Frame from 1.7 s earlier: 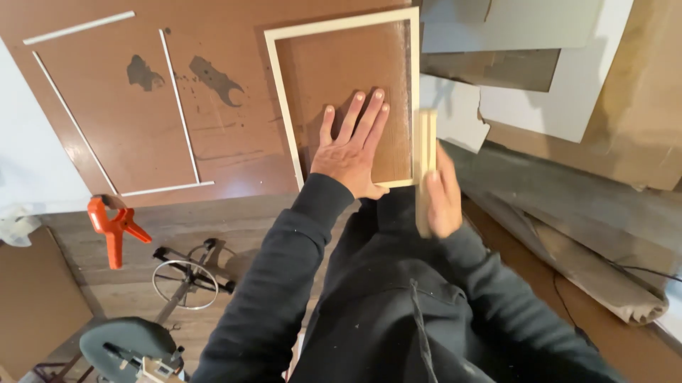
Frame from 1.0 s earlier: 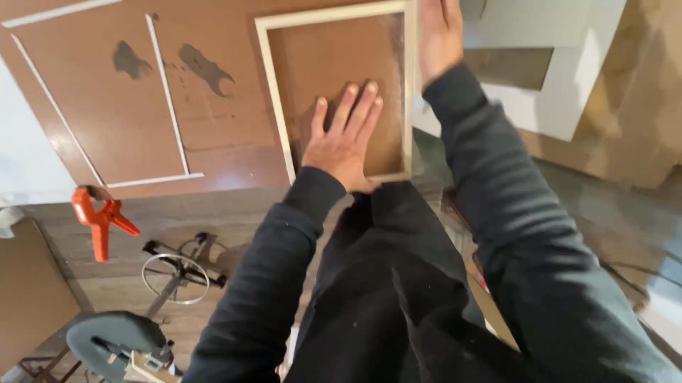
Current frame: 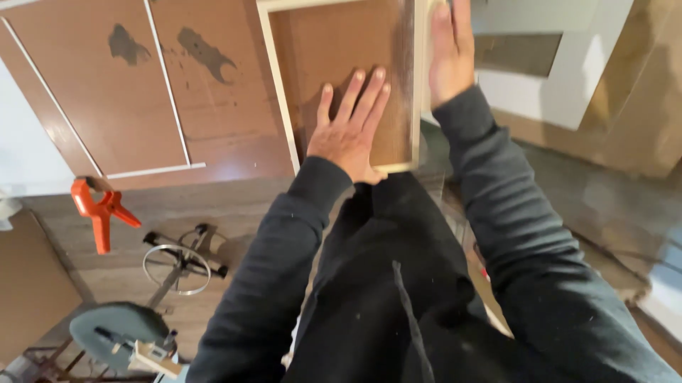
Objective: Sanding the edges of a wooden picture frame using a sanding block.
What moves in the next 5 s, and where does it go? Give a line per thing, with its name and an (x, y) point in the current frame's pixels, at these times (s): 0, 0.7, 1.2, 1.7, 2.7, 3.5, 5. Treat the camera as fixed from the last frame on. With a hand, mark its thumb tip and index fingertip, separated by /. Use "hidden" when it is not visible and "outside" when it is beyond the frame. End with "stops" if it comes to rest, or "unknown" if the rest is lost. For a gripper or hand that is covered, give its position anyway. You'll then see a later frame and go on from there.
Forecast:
wooden picture frame: (346, 83) (343, 79) (345, 78) (345, 81) (347, 99) stops
yellow wooden sanding block: (428, 48) (422, 133) (426, 90) (454, 227) (472, 196) (441, 138) (434, 57)
left hand: (379, 179)/(382, 87) (379, 174)/(378, 79) (382, 175)/(381, 81) (373, 165)/(375, 91) (374, 166)/(377, 160) (384, 176)/(391, 86) (383, 177)/(391, 85)
right hand: (442, 14)/outside (424, 132)/(429, 93) (422, 114)/(434, 82) (451, 237)/(461, 218) (472, 202)/(485, 171) (447, 135)/(449, 103) (448, 37)/(451, 3)

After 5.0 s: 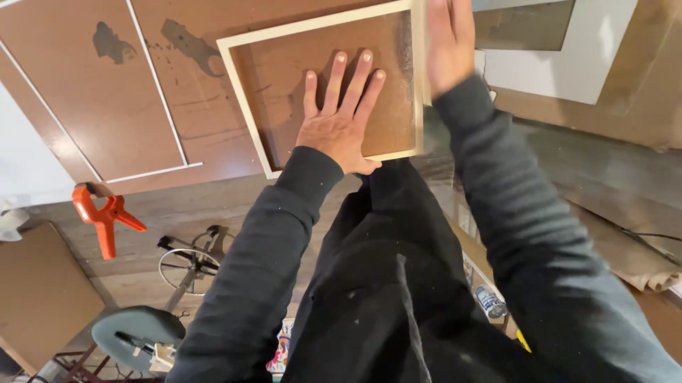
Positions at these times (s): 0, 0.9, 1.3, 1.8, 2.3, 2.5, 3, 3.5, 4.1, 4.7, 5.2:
wooden picture frame: (330, 89) (335, 82) (334, 78) (330, 78) (331, 83) (334, 80) (328, 76) (333, 73) (329, 63) (331, 78) (329, 72)
yellow wooden sanding block: (424, 37) (432, 49) (441, 129) (437, 97) (429, 83) (440, 155) (434, 114) (431, 55) (431, 59) (441, 134) (440, 132)
left hand: (375, 168)/(379, 70) (381, 158)/(382, 58) (380, 155)/(382, 61) (377, 157)/(382, 64) (372, 158)/(382, 62) (376, 153)/(381, 59) (373, 153)/(379, 59) (375, 153)/(379, 55) (373, 150)/(378, 49) stops
right hand: (437, 14)/outside (426, 58)/(436, 14) (438, 157)/(433, 129) (438, 130)/(431, 101) (434, 123)/(427, 91) (441, 168)/(433, 144) (434, 143)/(428, 115) (434, 90)/(427, 53) (431, 96)/(427, 58) (437, 154)/(430, 121) (439, 153)/(431, 121)

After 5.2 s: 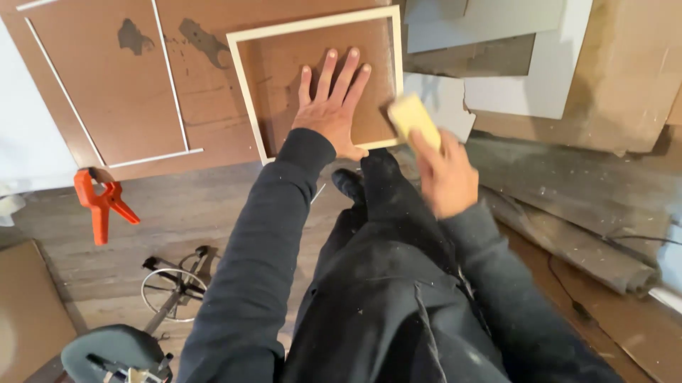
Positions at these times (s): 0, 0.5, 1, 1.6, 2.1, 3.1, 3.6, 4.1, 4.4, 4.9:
yellow wooden sanding block: (422, 138) (416, 120) (406, 83) (413, 47) (404, 62) (415, 146) (413, 153) (410, 151) (399, 55) (397, 55)
right hand: (422, 158)/(414, 128) (417, 147)/(410, 119) (409, 115)/(402, 84) (406, 75)/(407, 37) (404, 100)/(404, 66) (418, 168)/(411, 140) (413, 174)/(406, 148) (409, 171)/(410, 143) (403, 43)/(407, 27) (403, 46)/(405, 22)

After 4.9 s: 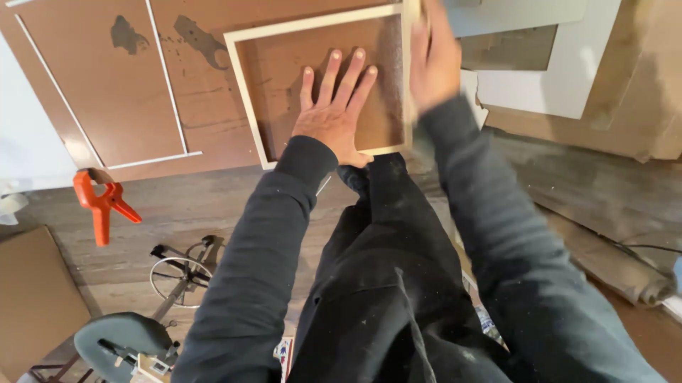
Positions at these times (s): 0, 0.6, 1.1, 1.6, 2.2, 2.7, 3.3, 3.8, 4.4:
yellow wooden sanding block: (415, 37) (423, 67) (426, 115) (429, 122) (419, 49) (423, 55) (422, 42) (424, 50) (433, 84)
right hand: (422, 27)/outside (424, 64)/(434, 22) (423, 122)/(428, 79) (424, 131)/(423, 83) (414, 70)/(426, 32) (414, 95)/(420, 53) (412, 52)/(422, 19) (427, 24)/outside (441, 87)/(440, 50)

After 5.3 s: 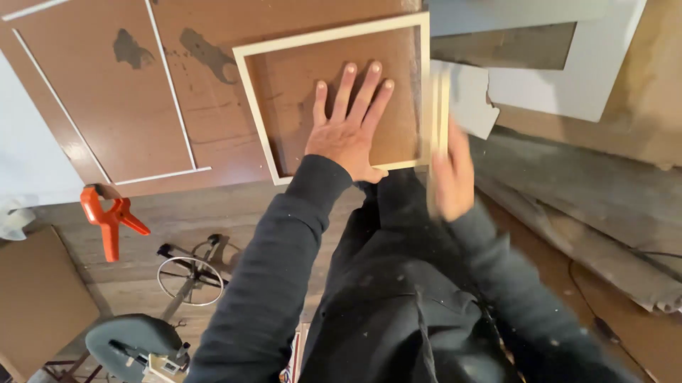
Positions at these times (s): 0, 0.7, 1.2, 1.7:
wooden picture frame: (341, 99) (338, 103) (344, 102) (355, 151)
yellow wooden sanding block: (439, 138) (429, 47) (515, 234) outside
left hand: (380, 171)/(387, 74) (383, 172)/(387, 79) (385, 174)/(392, 84) (395, 222)/(366, 166)
right hand: (436, 148)/(442, 106) (420, 40)/(430, 15) (497, 245)/(529, 221) (430, 12)/outside

